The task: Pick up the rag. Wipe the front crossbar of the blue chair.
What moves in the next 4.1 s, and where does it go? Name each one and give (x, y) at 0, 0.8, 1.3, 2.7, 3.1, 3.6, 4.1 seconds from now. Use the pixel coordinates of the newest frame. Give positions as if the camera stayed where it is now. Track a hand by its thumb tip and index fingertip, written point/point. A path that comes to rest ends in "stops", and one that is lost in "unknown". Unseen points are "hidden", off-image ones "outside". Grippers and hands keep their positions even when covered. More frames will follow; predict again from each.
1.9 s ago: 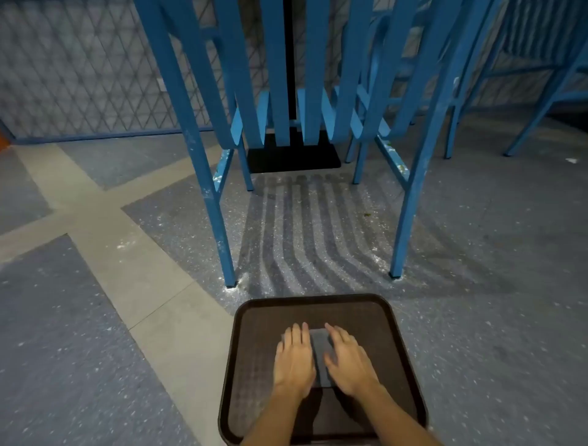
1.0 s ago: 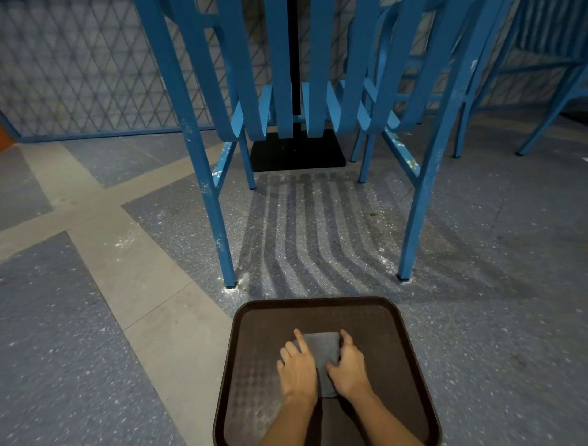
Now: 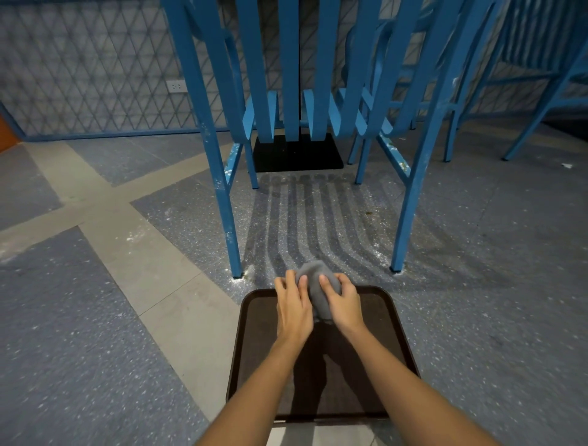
gray cloth rag: (317, 289) (204, 0) hidden outside outside outside outside
left hand: (304, 276)/(304, 280) (181, 16)/(200, 49) unknown
right hand: (321, 276)/(322, 281) (249, 22)/(247, 56) unknown

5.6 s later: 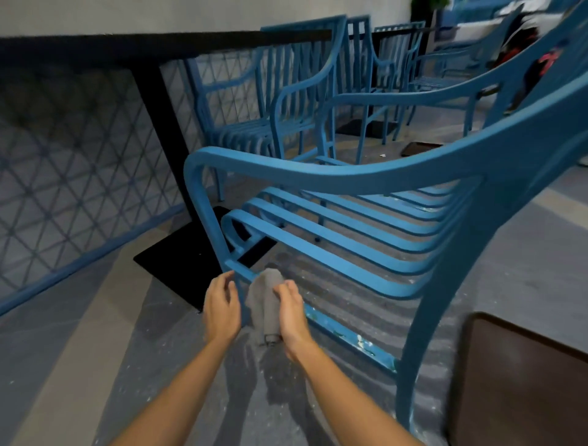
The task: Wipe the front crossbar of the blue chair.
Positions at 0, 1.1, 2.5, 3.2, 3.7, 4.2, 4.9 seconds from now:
gray cloth rag: (265, 304) (234, 259) (242, 264) (246, 267) (259, 270) (254, 274) (271, 281)
left hand: (230, 282)/(234, 275) (227, 293)/(229, 265) (233, 289)/(234, 261) (227, 291)/(231, 259) (235, 298)/(239, 261) (241, 304)/(244, 266) (249, 309)/(260, 268)
right hand: (276, 288)/(274, 296) (233, 264)/(229, 253) (240, 271)/(244, 259) (248, 279)/(249, 260) (257, 287)/(259, 268) (258, 285)/(262, 273) (280, 295)/(280, 278)

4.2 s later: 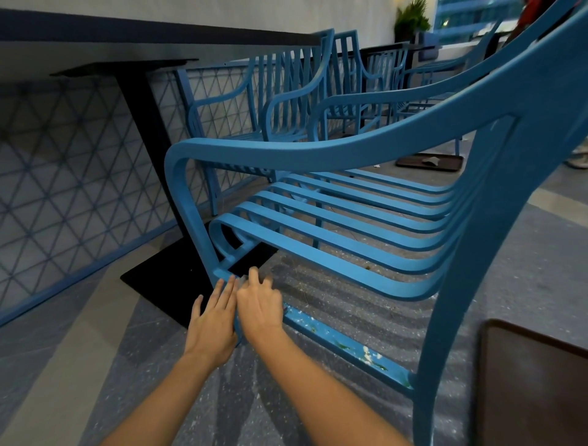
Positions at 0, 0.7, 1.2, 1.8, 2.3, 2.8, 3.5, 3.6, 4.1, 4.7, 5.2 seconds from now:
gray cloth rag: (244, 283) (263, 290) (263, 296) (288, 306) (282, 302) (297, 313) (293, 314) (297, 316) (332, 331) (332, 337) (369, 353)
left hand: (230, 318)/(233, 274) (240, 323)/(251, 276) (239, 324)/(252, 276) (241, 327)/(251, 275) (261, 333)/(268, 283) (260, 339)/(272, 285) (290, 334)/(287, 290) (291, 340)/(291, 293) (301, 349)/(311, 305) (306, 358)/(313, 311) (304, 364)/(313, 311)
right hand: (249, 295)/(253, 282) (274, 304)/(273, 286) (265, 309)/(269, 285) (296, 324)/(288, 292) (285, 310)/(284, 295) (306, 331)/(301, 303) (297, 319)/(296, 303) (302, 323)/(302, 307) (339, 378)/(331, 342) (340, 366)/(334, 328) (372, 384)/(371, 341)

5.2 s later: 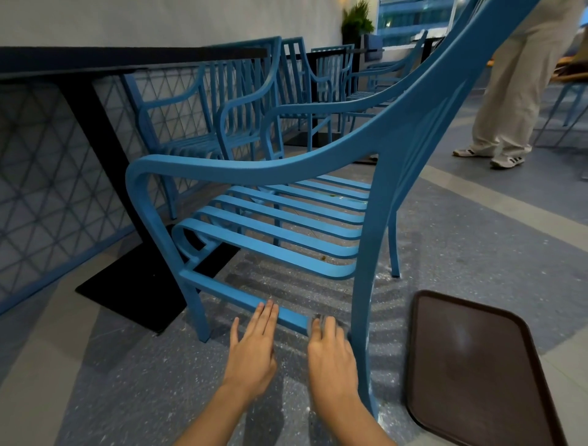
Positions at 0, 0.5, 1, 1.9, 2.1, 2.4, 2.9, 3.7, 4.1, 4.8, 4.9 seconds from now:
gray cloth rag: (317, 324) (318, 317) (325, 324) (319, 334) (312, 310) (328, 320) (324, 352) (296, 333) (286, 324) (257, 270) (250, 265)
left hand: (266, 341)/(271, 296) (267, 339)/(272, 294) (292, 346)/(292, 301) (308, 342)/(305, 307) (293, 339)/(292, 299) (302, 341)/(305, 302) (293, 346)/(308, 304) (289, 327)/(300, 306) (272, 303)/(285, 300) (242, 255)/(270, 263) (237, 246)/(264, 254)
right hand: (320, 347)/(318, 314) (307, 339)/(308, 303) (320, 396)/(326, 346) (318, 352)/(312, 339) (310, 331)/(310, 311) (315, 336)/(322, 308) (320, 397)/(320, 343) (299, 327)/(294, 318) (287, 296)/(284, 301) (264, 255)/(272, 247) (257, 246)/(265, 243)

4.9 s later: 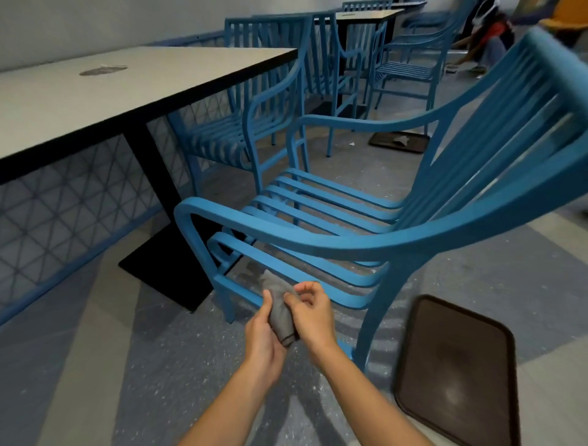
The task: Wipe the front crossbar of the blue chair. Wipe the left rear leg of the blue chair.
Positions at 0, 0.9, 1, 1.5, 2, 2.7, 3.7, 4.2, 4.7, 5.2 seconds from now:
gray cloth rag: (280, 308) (270, 287) (281, 294) (383, 353) (403, 357) (387, 355) (398, 311) (382, 329) (398, 318) (382, 340)
left hand: (271, 293)/(292, 299) (258, 265)/(269, 273) (268, 273)/(277, 278) (363, 340)/(364, 335) (388, 344)/(397, 343) (381, 344)/(379, 341) (405, 315)/(395, 308) (389, 338)/(379, 328) (402, 322)/(399, 312) (386, 345)/(381, 333)
right hand: (286, 292)/(293, 289) (277, 259)/(279, 271) (288, 265)/(290, 277) (395, 331)/(382, 335) (409, 345)/(407, 347) (392, 312)/(391, 310) (400, 293)/(359, 311) (400, 295)/(367, 318) (399, 295)/(361, 315) (399, 298)/(367, 317)

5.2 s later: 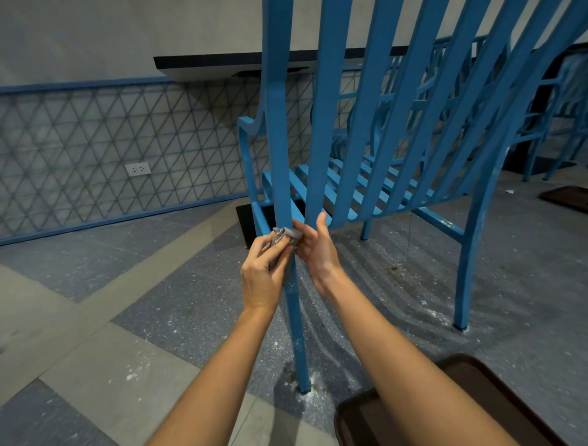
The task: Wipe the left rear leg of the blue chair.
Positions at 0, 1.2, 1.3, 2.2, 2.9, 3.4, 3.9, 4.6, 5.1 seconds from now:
gray cloth rag: (284, 240) (288, 273) (287, 272) (288, 266) (285, 268) (289, 293) (290, 287) (292, 321) (291, 294)
left hand: (288, 251)/(286, 232) (294, 276)/(290, 259) (292, 271)/(286, 256) (295, 277)/(287, 260) (285, 263)/(279, 255) (290, 295)/(282, 284) (290, 290)/(276, 272) (293, 325)/(283, 311) (291, 296)/(276, 281)
right hand: (321, 213)/(286, 219) (306, 226)/(292, 227) (307, 225)/(292, 227) (315, 242)/(290, 250) (318, 240)/(289, 251) (321, 251)/(291, 256) (303, 276)/(292, 278) (307, 293)/(297, 290) (307, 289)/(301, 291)

